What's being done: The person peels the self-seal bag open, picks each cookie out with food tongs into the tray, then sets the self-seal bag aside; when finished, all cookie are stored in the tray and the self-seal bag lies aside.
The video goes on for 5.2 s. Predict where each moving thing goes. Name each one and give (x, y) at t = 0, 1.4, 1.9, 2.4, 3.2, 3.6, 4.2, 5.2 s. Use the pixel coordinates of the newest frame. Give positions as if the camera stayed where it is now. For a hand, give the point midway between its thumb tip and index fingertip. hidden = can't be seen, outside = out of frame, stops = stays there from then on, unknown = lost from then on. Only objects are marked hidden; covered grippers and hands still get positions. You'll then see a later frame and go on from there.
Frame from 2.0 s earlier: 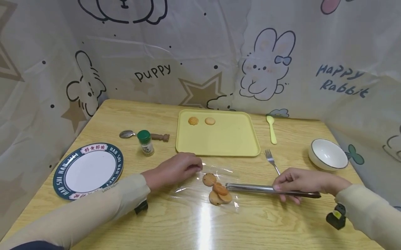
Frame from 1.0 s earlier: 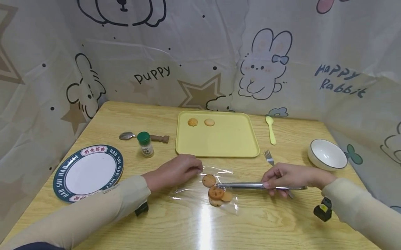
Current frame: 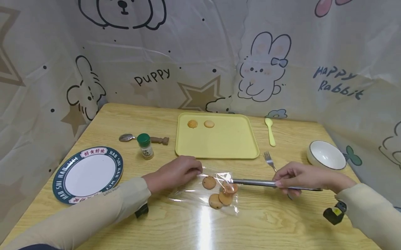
metal food tongs: (274, 184) (254, 138) (257, 138) (275, 148) (272, 185) (250, 185) (239, 183) (277, 176)
dark orange patterned cookie: (230, 187) (223, 125) stops
brown round cookie: (209, 183) (209, 183) (209, 183) (209, 183) (209, 183) (209, 183) (208, 184) (242, 174)
right hand: (276, 186) (252, 140) (255, 140) (274, 151) (278, 187) (260, 185) (248, 182) (286, 177)

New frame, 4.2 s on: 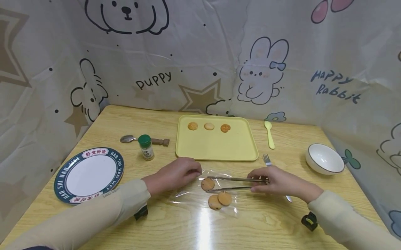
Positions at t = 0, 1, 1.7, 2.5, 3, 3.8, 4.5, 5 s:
metal food tongs: (238, 184) (276, 177) (227, 145) (217, 146) (229, 143) (276, 179) (264, 198) (267, 193)
brown round cookie: (207, 184) (241, 174) (202, 141) (194, 143) stops
right hand: (247, 183) (285, 178) (235, 148) (226, 151) (238, 149) (284, 180) (273, 196) (275, 193)

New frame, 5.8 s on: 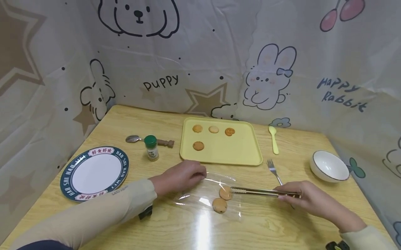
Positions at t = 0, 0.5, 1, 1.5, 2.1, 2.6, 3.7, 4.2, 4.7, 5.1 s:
metal food tongs: (266, 192) (263, 195) (262, 188) (263, 185) (260, 186) (261, 182) (270, 191) (274, 190) (278, 165) (254, 160)
clear self-seal bag: (209, 194) (210, 195) (212, 194) (214, 190) (214, 190) (215, 187) stops
plain golden round cookie: (226, 193) (226, 193) (226, 184) (226, 179) (227, 180) (226, 172) (229, 181) (235, 179) (238, 146) (218, 145)
right hand: (274, 193) (271, 193) (269, 189) (270, 186) (267, 189) (269, 185) (275, 194) (283, 194) (277, 169) (253, 163)

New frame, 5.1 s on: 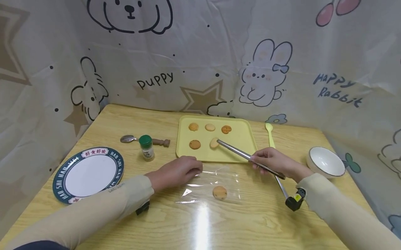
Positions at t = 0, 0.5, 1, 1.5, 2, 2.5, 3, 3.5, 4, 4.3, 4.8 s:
metal food tongs: (251, 158) (251, 160) (273, 166) (272, 190) (256, 196) (247, 197) (252, 192) (276, 174) (259, 157) (256, 157) (269, 157)
golden speckled round cookie: (220, 192) (220, 192) (220, 192) (220, 192) (220, 192) (215, 202) (218, 193) (243, 165) (235, 147) (232, 148) (231, 148)
right hand: (250, 161) (251, 163) (273, 168) (280, 191) (265, 194) (257, 195) (260, 190) (283, 178) (266, 163) (262, 163) (274, 163)

